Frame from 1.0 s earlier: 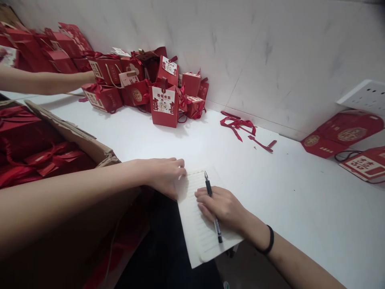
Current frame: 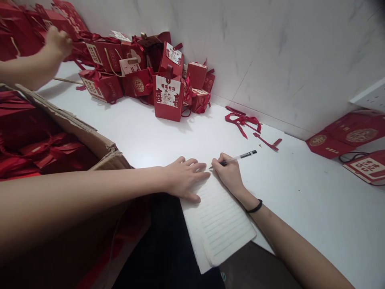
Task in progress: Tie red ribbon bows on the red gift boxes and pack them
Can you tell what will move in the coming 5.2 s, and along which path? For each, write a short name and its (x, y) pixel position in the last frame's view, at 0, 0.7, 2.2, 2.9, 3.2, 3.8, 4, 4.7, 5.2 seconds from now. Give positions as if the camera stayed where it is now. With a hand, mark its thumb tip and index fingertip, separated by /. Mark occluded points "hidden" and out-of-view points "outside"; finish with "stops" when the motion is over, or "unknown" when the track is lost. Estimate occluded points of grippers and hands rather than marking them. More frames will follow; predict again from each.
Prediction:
black and clear pen: (233, 159) (232, 159) (244, 179) (244, 179) (244, 179) hidden hidden hidden hidden
tapered red gift box with white cartoon label: (168, 97) (168, 97) (168, 97) (165, 103) (172, 144) (172, 145) (172, 146) (173, 149) (173, 149)
left hand: (200, 200)/(210, 176) (199, 202)/(208, 178) (188, 152)/(195, 132) (161, 88)/(161, 90) (168, 116)/(166, 119) (173, 112)/(170, 111) (168, 117)/(179, 114) (171, 126)/(181, 113) (170, 122)/(181, 114)
right hand: (214, 160)/(222, 168) (214, 160)/(222, 167) (236, 155)/(229, 145) (234, 153)/(227, 150) (217, 141)/(216, 131) (181, 117)/(183, 116) (178, 116)/(183, 114) (183, 119)/(181, 112) (183, 120)/(181, 113)

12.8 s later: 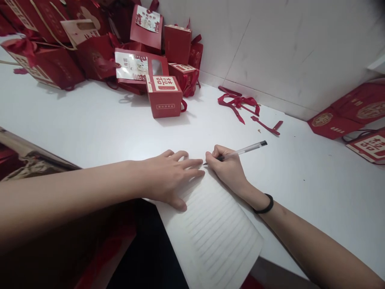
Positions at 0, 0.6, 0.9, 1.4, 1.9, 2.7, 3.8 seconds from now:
black and clear pen: (235, 153) (233, 152) (232, 153) (234, 153) (234, 154) (256, 162) outside
lined paper notebook: (211, 229) (211, 229) (211, 229) (211, 229) (211, 229) (211, 224) (202, 227)
left hand: (184, 209)/(204, 175) (183, 211)/(203, 177) (183, 211)/(203, 176) (184, 213)/(203, 177) (185, 213)/(203, 177) (183, 213)/(204, 177) (152, 212)/(192, 177)
right hand: (207, 154)/(220, 163) (207, 156)/(219, 165) (207, 157)/(219, 165) (208, 157)/(221, 164) (209, 155)/(220, 164) (223, 140)/(213, 151) (191, 258)/(189, 225)

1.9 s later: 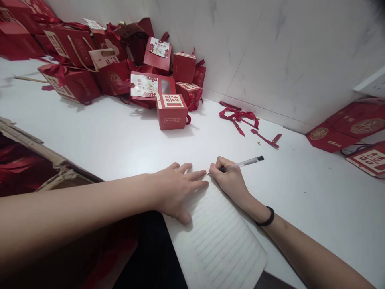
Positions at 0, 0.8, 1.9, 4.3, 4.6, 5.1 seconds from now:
black and clear pen: (236, 165) (255, 173) outside (236, 268) (211, 207) (222, 197)
lined paper notebook: (217, 236) (216, 236) (205, 244) (214, 221) (208, 219) (208, 218)
left hand: (189, 222)/(207, 186) (189, 222)/(208, 186) (159, 220)/(196, 187) (173, 193)/(174, 190) (173, 188)/(173, 185) (165, 213)/(186, 182)
right hand: (212, 166)/(223, 174) (225, 152)/(216, 161) (195, 269)/(194, 234) (206, 246)/(206, 218) (203, 189)/(206, 168) (213, 177)/(210, 171)

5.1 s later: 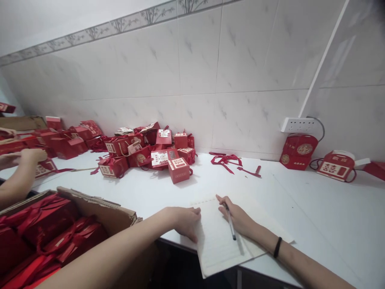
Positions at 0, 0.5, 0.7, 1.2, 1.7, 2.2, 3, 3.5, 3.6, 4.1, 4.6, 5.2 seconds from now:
black and clear pen: (230, 220) (244, 222) stops
lined paper notebook: (224, 237) (226, 234) (236, 245) stops
square red gift box with ribbon bow: (179, 170) (179, 170) (179, 170) (177, 170) (206, 179) (214, 193) (225, 217) (226, 217) (227, 219) stops
left hand: (194, 243)/(203, 218) (199, 231)/(198, 222) (198, 223)/(194, 221) (195, 213)/(192, 212) (183, 207)/(184, 207) (195, 173)/(203, 176) (223, 199)/(218, 199) (222, 204)/(219, 206) (221, 203)/(218, 206) (220, 203)/(221, 205) (220, 202)/(220, 206) (225, 206)/(223, 210)
right hand: (221, 208)/(218, 205) (236, 193)/(224, 185) (211, 185)/(207, 175) (174, 174)/(186, 160) (214, 193)/(217, 173) (231, 209)/(225, 209) (237, 196)/(235, 201) (233, 200)/(240, 210) (236, 197)/(240, 210) (234, 200)/(233, 207) (232, 203)/(232, 209) (237, 211)/(251, 224)

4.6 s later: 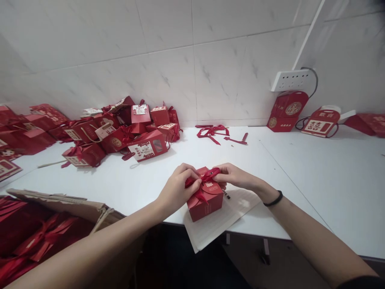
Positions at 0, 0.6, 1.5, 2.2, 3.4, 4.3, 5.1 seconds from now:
left hand: (198, 179)/(199, 183) (204, 182)/(202, 186) (203, 182)/(202, 186) (203, 186)/(202, 186) (203, 185)/(203, 187) (206, 187)/(206, 189) (206, 188)/(207, 188)
right hand: (211, 178)/(212, 184) (215, 186)/(230, 196) (226, 201)/(245, 211) (207, 205)/(207, 200) (224, 175)/(231, 185) (228, 176)/(225, 177) (205, 169)/(209, 183)

